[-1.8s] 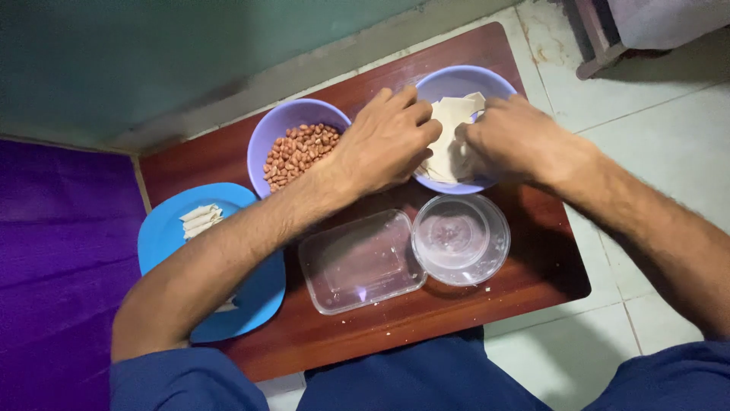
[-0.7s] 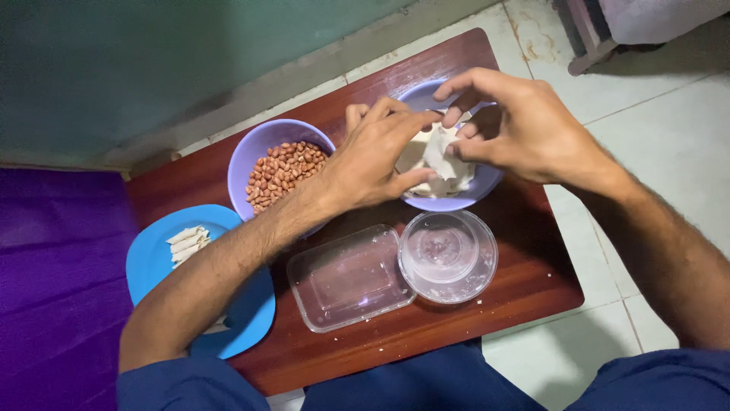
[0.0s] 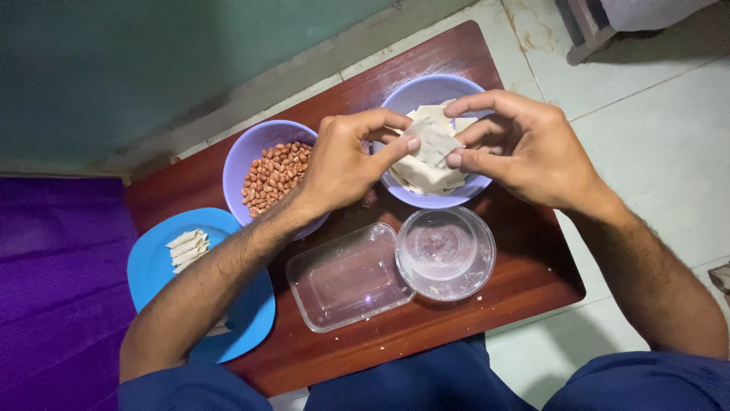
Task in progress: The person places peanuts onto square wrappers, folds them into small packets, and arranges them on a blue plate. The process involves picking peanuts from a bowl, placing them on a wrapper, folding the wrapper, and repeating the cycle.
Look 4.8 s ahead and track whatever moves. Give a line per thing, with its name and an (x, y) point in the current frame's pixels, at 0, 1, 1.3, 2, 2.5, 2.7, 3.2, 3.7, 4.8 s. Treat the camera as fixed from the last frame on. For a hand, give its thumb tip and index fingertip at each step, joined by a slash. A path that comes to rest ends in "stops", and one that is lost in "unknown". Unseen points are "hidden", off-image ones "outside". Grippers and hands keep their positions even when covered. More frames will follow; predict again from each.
square dough wrapper: (433, 143) (442, 150) (439, 146) (474, 117) (485, 118) (500, 105) (488, 110) hidden hidden
left hand: (416, 143)/(415, 130) (435, 151)/(432, 150) (430, 144)/(430, 160) (458, 166)/(458, 160) (444, 152)/(459, 132) (434, 148)/(429, 138) (422, 143)/(420, 109) (420, 147)/(424, 98) (406, 131)/(413, 98)
right hand: (452, 167)/(446, 116) (450, 158)/(448, 157) (446, 159)/(439, 148) (486, 100)/(489, 95) (498, 103)/(500, 96) (513, 93)/(522, 88) (512, 102)/(511, 91) (446, 163)/(443, 160) (451, 172)/(449, 160)

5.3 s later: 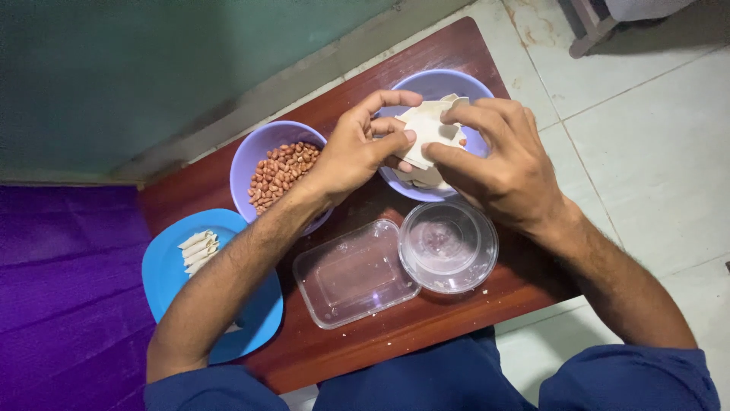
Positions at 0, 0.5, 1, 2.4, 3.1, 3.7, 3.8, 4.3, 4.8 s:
square dough wrapper: hidden hidden hidden (441, 138) (435, 183) (419, 204) (419, 211) (401, 258) (365, 319)
left hand: (415, 137)/(421, 104) (425, 170)/(428, 107) (414, 180)/(418, 116) (426, 148)/(433, 147) (420, 170)/(425, 187) (400, 211)/(410, 228) (404, 229)/(411, 234) (372, 289)/(382, 301) (345, 370)/(347, 370)
right hand: (422, 167)/(432, 147) (439, 162)/(443, 155) (436, 177)/(432, 165) (460, 140)/(458, 90) (450, 156)/(439, 161) (434, 214)/(426, 209) (436, 218)/(426, 220) (413, 288)/(402, 247) (368, 331)/(356, 294)

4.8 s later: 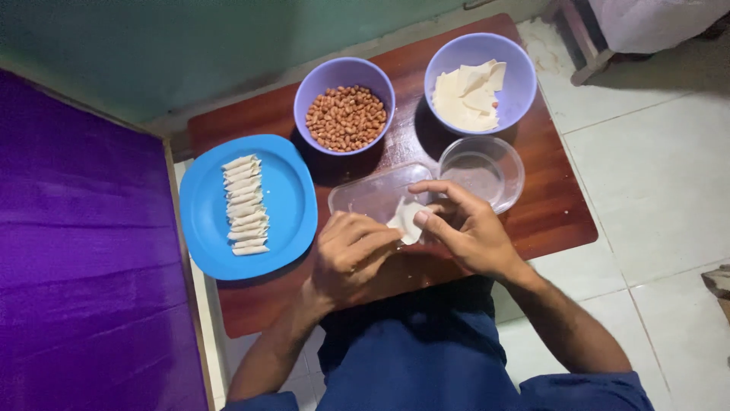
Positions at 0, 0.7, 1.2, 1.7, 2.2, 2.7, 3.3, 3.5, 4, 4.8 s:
square dough wrapper: (407, 221) (379, 209) stops
handful of peanuts: (346, 119) (346, 119) (346, 119) (342, 120) (337, 118) (335, 107) (329, 104) (332, 107) (344, 118) (337, 105)
left hand: (398, 239)/(402, 234) (384, 243)/(378, 227) (388, 243)/(378, 221) (385, 238)/(372, 220) (384, 238)/(371, 218) (385, 236)/(370, 219) (384, 236)/(369, 219) (385, 237)/(370, 218) (384, 235)/(369, 221) (317, 160)/(316, 154)
right hand: (419, 214)/(411, 182) (404, 212)/(394, 201) (380, 114)/(382, 113) (375, 120)/(376, 123) (349, 138)/(333, 130) (339, 95)/(344, 99) (332, 93)/(342, 98) (344, 95)/(352, 101) (354, 125)/(361, 119) (352, 119)/(353, 112)

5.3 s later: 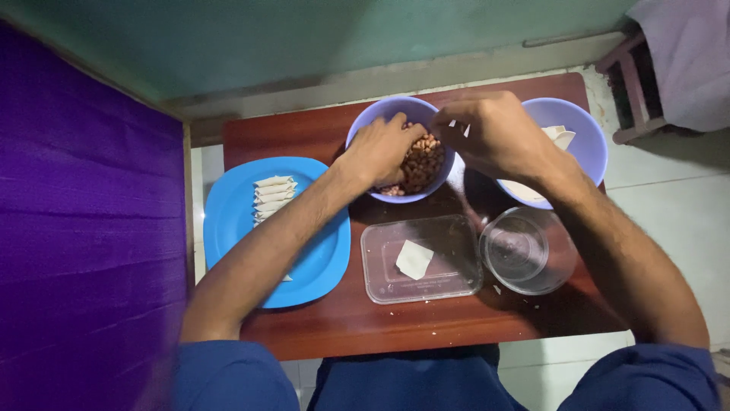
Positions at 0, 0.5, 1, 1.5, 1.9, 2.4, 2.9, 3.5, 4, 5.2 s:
handful of peanuts: (417, 160) (401, 161) (403, 163) (402, 155) (405, 170) (405, 168) (402, 161) (401, 179) (405, 173) (417, 156)
left hand: (396, 174)/(416, 135) (377, 166)/(389, 137) (385, 172)/(391, 126) (388, 164)/(393, 125) (387, 189)/(385, 128) (385, 161)/(385, 128) (388, 147)/(396, 128) (385, 183)/(383, 137) (387, 161)/(385, 122) (394, 173)/(405, 146)
right hand: (442, 133)/(436, 134) (422, 152)/(417, 147) (396, 127)/(396, 126) (422, 132)/(410, 119) (402, 151)/(392, 136) (395, 128)/(387, 128) (417, 135)/(411, 124) (396, 152)/(394, 132) (393, 129)/(397, 130) (431, 130)/(411, 112)

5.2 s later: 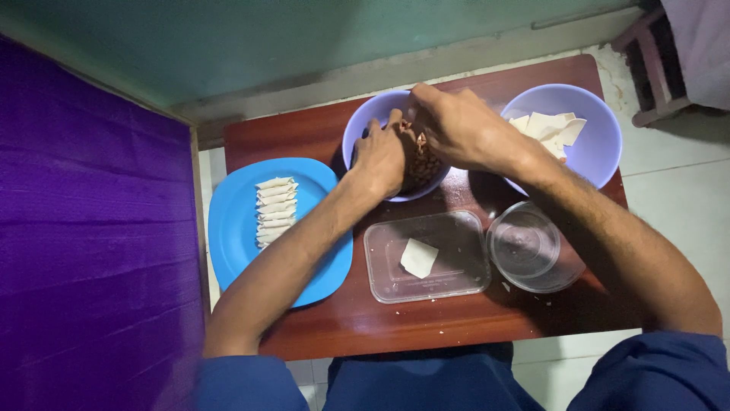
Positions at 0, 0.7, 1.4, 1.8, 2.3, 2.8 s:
handful of peanuts: (419, 152) (410, 150) (382, 158) (385, 167) (391, 153) (400, 147)
left hand: (396, 170)/(406, 141) (391, 163)/(399, 136) (357, 173)/(360, 148) (360, 179)/(361, 138) (367, 174)/(370, 119) (378, 211)/(378, 203)
right hand: (431, 125)/(410, 106) (424, 125)/(413, 112) (383, 178)/(389, 175) (381, 157)/(369, 154) (396, 146)/(375, 138) (403, 133)/(394, 123)

